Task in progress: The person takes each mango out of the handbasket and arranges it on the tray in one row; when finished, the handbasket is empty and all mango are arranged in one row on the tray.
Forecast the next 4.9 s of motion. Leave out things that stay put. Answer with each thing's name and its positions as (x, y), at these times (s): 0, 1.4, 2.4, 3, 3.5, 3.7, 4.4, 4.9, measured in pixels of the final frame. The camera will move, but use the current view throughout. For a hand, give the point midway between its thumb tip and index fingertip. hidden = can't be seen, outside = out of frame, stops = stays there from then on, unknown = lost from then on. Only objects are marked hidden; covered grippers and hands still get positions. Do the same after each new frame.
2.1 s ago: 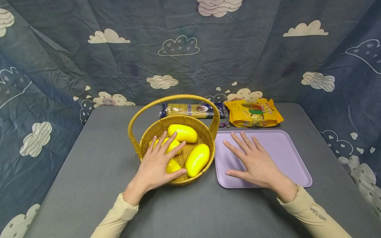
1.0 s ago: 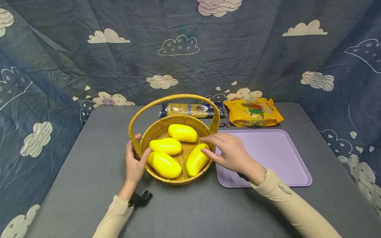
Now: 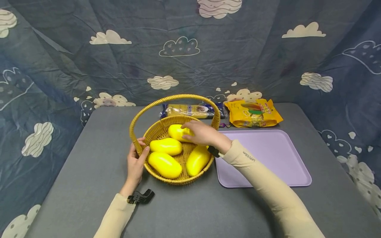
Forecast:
yellow mango: (182, 133) (182, 135) (179, 133) (177, 131) (177, 137) (183, 139) (219, 146) (234, 144)
right hand: (187, 132) (180, 130) (178, 129) (177, 126) (179, 131) (184, 134) (226, 142) (241, 138)

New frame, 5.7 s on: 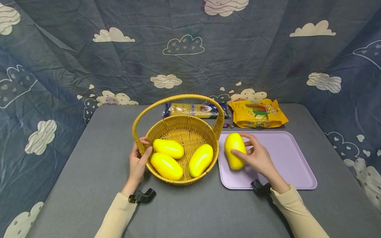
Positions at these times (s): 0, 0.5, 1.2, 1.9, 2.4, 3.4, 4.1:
right hand: (241, 141) (238, 143) (238, 145) (240, 145) (242, 146) (235, 141) (196, 141)

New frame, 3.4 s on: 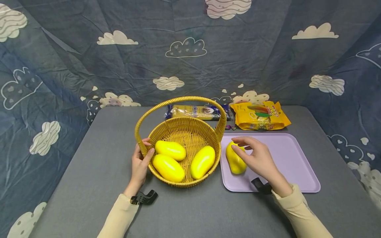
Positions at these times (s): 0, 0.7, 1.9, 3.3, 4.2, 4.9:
yellow mango: (171, 150) (171, 150) (171, 150) (180, 147) (182, 139) (186, 138)
right hand: (237, 143) (198, 142) (172, 144) (178, 142) (182, 133) (187, 130)

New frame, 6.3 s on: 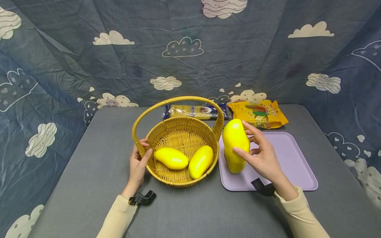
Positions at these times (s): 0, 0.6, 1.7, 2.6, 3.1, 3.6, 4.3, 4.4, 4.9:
yellow mango: (236, 140) (255, 140) (255, 152) stops
right hand: (243, 136) (261, 133) (259, 142) (258, 144) (262, 146) (260, 141) (220, 140) (212, 140) (184, 142)

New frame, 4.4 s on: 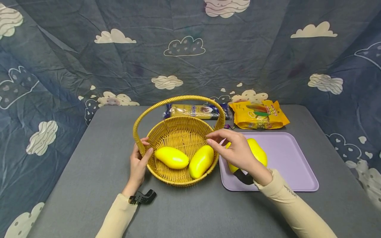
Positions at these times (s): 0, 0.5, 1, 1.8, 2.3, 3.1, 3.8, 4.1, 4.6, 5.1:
yellow mango: (172, 158) (172, 158) (172, 158) (171, 159) (173, 157) (174, 155) (173, 147) (173, 142) (177, 134) (187, 135)
right hand: (213, 140) (185, 142) (174, 146) (171, 150) (172, 153) (173, 151) (173, 142) (174, 136) (180, 127) (193, 128)

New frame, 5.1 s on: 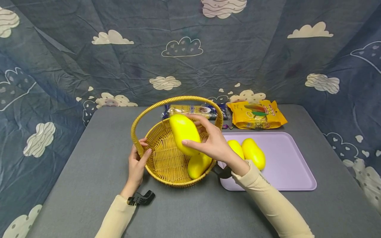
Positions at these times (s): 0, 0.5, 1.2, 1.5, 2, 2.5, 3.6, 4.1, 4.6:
yellow mango: (185, 135) (205, 138) (246, 142) (264, 141) (278, 143) (277, 150) (273, 155) stops
right hand: (191, 128) (213, 133) (256, 139) (273, 137) (287, 138) (285, 142) (284, 146) (286, 147) (282, 142)

